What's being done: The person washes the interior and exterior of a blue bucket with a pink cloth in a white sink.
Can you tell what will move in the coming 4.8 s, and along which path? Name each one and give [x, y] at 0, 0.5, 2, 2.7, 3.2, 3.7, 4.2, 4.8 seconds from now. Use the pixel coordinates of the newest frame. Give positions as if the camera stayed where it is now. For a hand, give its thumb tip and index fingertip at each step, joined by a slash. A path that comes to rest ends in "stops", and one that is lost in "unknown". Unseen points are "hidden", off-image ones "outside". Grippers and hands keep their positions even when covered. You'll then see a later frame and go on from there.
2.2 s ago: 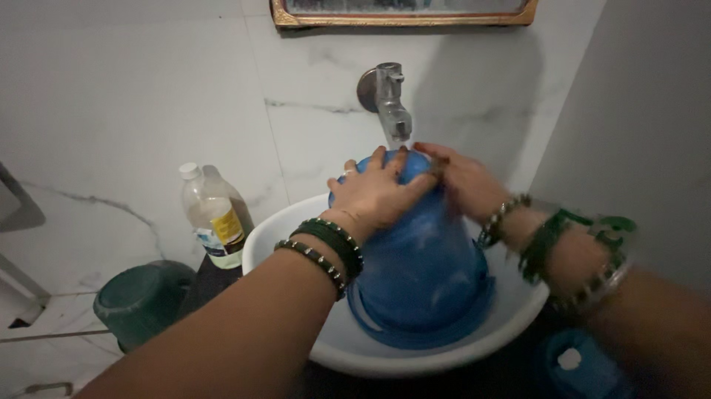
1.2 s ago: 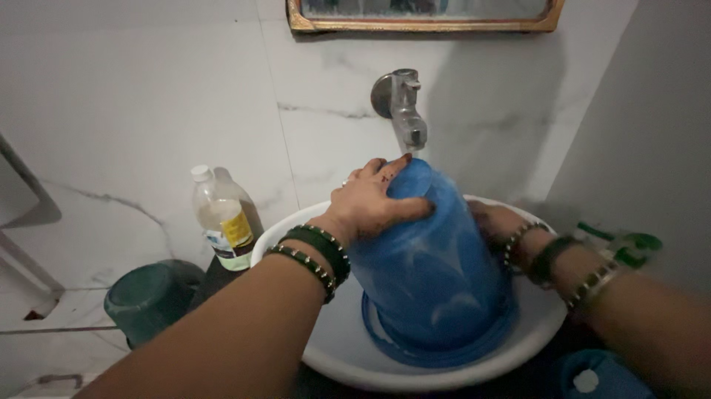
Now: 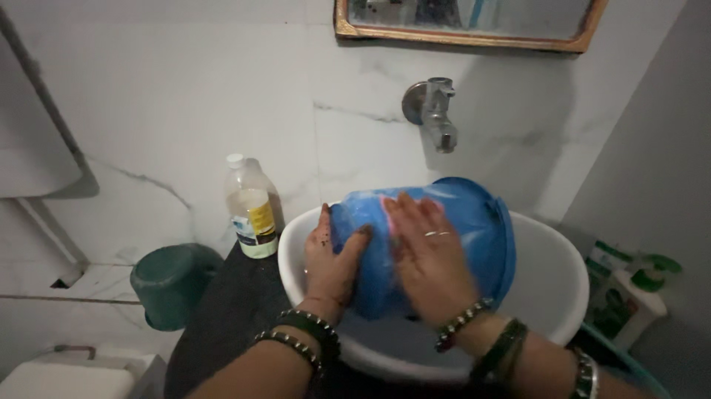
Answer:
pink cloth: [402, 213] [402, 209] [459, 199] [390, 193] [433, 189] [470, 187] [521, 233] [416, 198]
left hand: [369, 226]/[326, 203] [372, 229]/[325, 206] [401, 249]/[344, 195] [406, 264]/[350, 193] [414, 268]/[360, 192] [418, 257]/[341, 207] [470, 258]/[398, 160] [468, 262]/[389, 162]
right hand: [400, 239]/[394, 203] [402, 234]/[397, 200] [469, 215]/[465, 191] [401, 201]/[388, 187] [425, 188]/[418, 179] [459, 194]/[469, 174] [521, 198]/[517, 217] [431, 198]/[419, 198]

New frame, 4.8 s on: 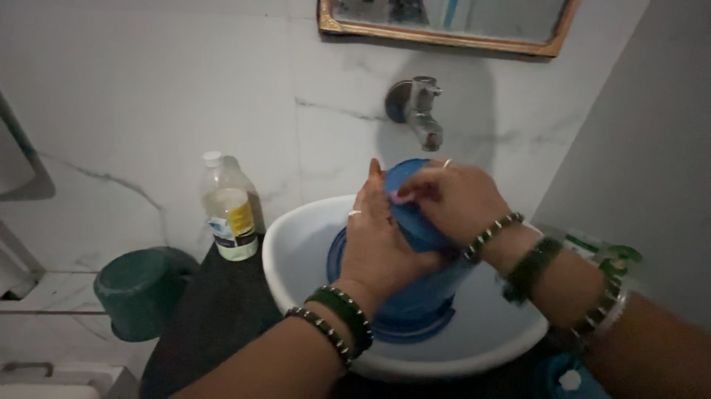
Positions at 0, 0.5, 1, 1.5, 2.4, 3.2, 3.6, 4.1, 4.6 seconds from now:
blue plastic bucket: [411, 250] [404, 249] [411, 249] [403, 252] [411, 243] [415, 245] [422, 242] [421, 242] [431, 239]
pink cloth: [400, 198] [394, 201] hidden hidden [448, 226] [474, 260] [492, 239] [491, 221] [489, 191]
left hand: [453, 260]/[373, 163] [453, 254]/[366, 160] [454, 255]/[378, 173] [453, 259]/[369, 167] [445, 265]/[391, 180] [435, 217]/[381, 183] [435, 216]/[375, 170] [433, 216]/[375, 171] [439, 213]/[381, 156]
right hand: [415, 197]/[403, 198] [410, 202]/[394, 206] [454, 175]/[439, 166] [422, 177]/[405, 167] [456, 233]/[446, 245] [485, 240]/[484, 229] [501, 214]/[496, 216] [496, 192]/[496, 200] [490, 167]/[489, 174]

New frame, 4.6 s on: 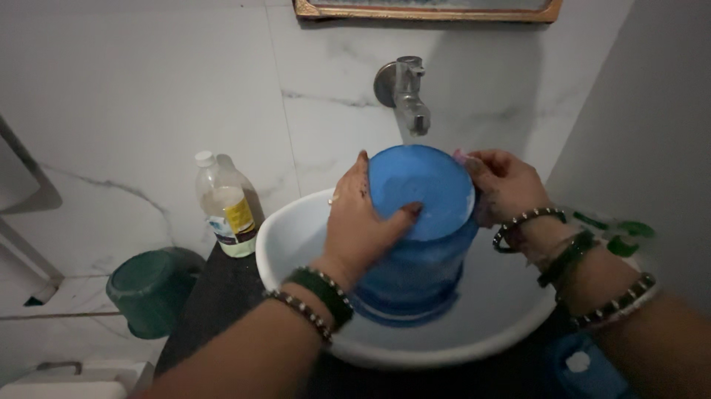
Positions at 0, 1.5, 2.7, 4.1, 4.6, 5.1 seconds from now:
pink cloth: [471, 180] [457, 204] [455, 190] [456, 155] [427, 154] [396, 155]
left hand: [417, 206]/[357, 151] [382, 180]/[355, 157] [413, 191]/[345, 167] [415, 190]/[397, 159] [411, 198]/[383, 158] [413, 202]/[381, 155]
right hand: [468, 155]/[471, 161] [460, 182]/[459, 183] [467, 197]/[454, 183] [463, 158]/[469, 156] [425, 154]/[430, 153] [404, 155]/[405, 150]

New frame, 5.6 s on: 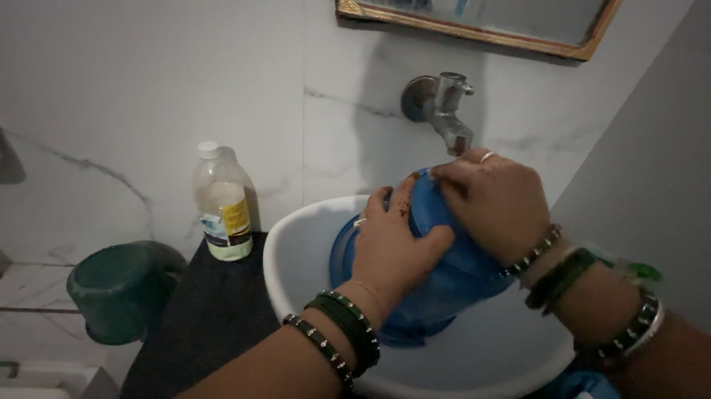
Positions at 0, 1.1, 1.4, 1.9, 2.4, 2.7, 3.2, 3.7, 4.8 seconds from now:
blue plastic bucket: [429, 257] [426, 245] [449, 247] [434, 249] [459, 261] [449, 257] [445, 259] [447, 262] [453, 265]
pink cloth: [433, 175] [406, 211] [520, 229] [583, 202] [458, 216] [446, 207] [444, 224] [447, 241] [413, 223]
left hand: [446, 233]/[410, 174] [428, 265]/[395, 190] [437, 235]/[428, 215] [421, 206]/[361, 181] [400, 214]/[387, 226] [406, 229]/[392, 219] [403, 231]/[388, 227] [404, 230]/[389, 225] [398, 234]/[387, 221]
right hand: [443, 179]/[440, 174] [418, 210]/[414, 213] [524, 214]/[512, 209] [597, 167]/[601, 169] [447, 220]/[451, 209] [449, 213]/[449, 200] [447, 244]/[440, 210] [454, 252]/[448, 221] [418, 206]/[402, 191]

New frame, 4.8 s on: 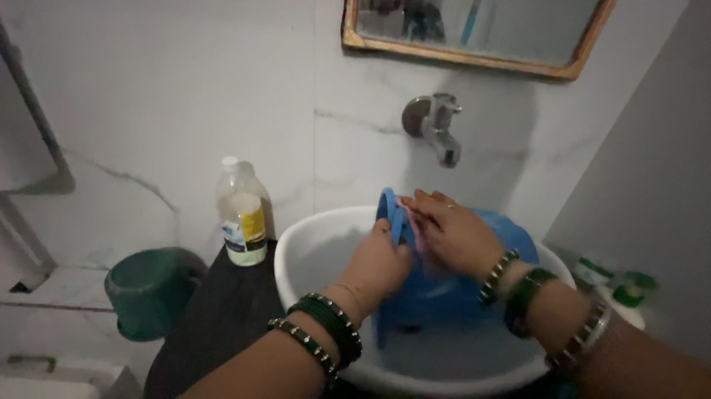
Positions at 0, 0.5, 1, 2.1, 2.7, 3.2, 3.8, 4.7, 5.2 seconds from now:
pink cloth: [416, 228] [423, 194] [405, 212] [399, 203] [409, 201] [415, 196] [397, 204] [388, 222] [394, 206]
left hand: [401, 239]/[391, 227] [396, 215]/[394, 196] [391, 207]/[398, 202] [391, 196]/[397, 194] [382, 204]/[398, 198] [382, 215]/[395, 205] [386, 194]/[399, 202] [343, 166]/[394, 201] [380, 281]/[374, 212]
right hand: [420, 212]/[405, 198] [445, 219]/[428, 192] [429, 228]/[407, 212] [406, 212]/[403, 206] [402, 201]/[407, 196] [408, 194]/[414, 190] [395, 199]/[401, 200] [382, 215]/[391, 220] [382, 207]/[390, 203]

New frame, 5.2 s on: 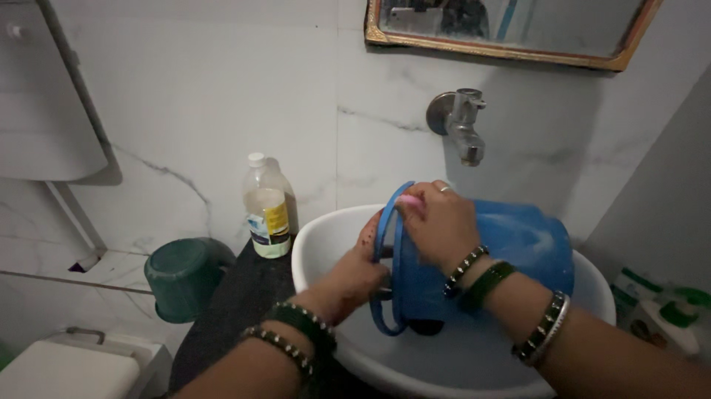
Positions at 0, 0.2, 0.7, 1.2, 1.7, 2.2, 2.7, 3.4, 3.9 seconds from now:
blue plastic bucket: [478, 262] [479, 272] [476, 281] [477, 274] [472, 278] stops
pink cloth: [410, 202] [399, 215] [402, 202] [410, 195] [392, 203] [397, 198] [399, 205] [394, 214] [398, 207]
left hand: [392, 277]/[389, 207] [388, 249]/[391, 205] [394, 236]/[404, 210] [384, 238]/[379, 218] [383, 215]/[389, 202] [384, 240]/[396, 201] [393, 226]/[403, 205] [393, 238]/[400, 217] [387, 247]/[380, 209]
right hand: [398, 203]/[407, 199] [392, 216]/[398, 212] [392, 202]/[398, 201] [402, 196]/[402, 189] [388, 200]/[390, 197] [386, 200]/[393, 198] [394, 206]/[397, 205] [388, 213]/[395, 216] [388, 203]/[394, 205]

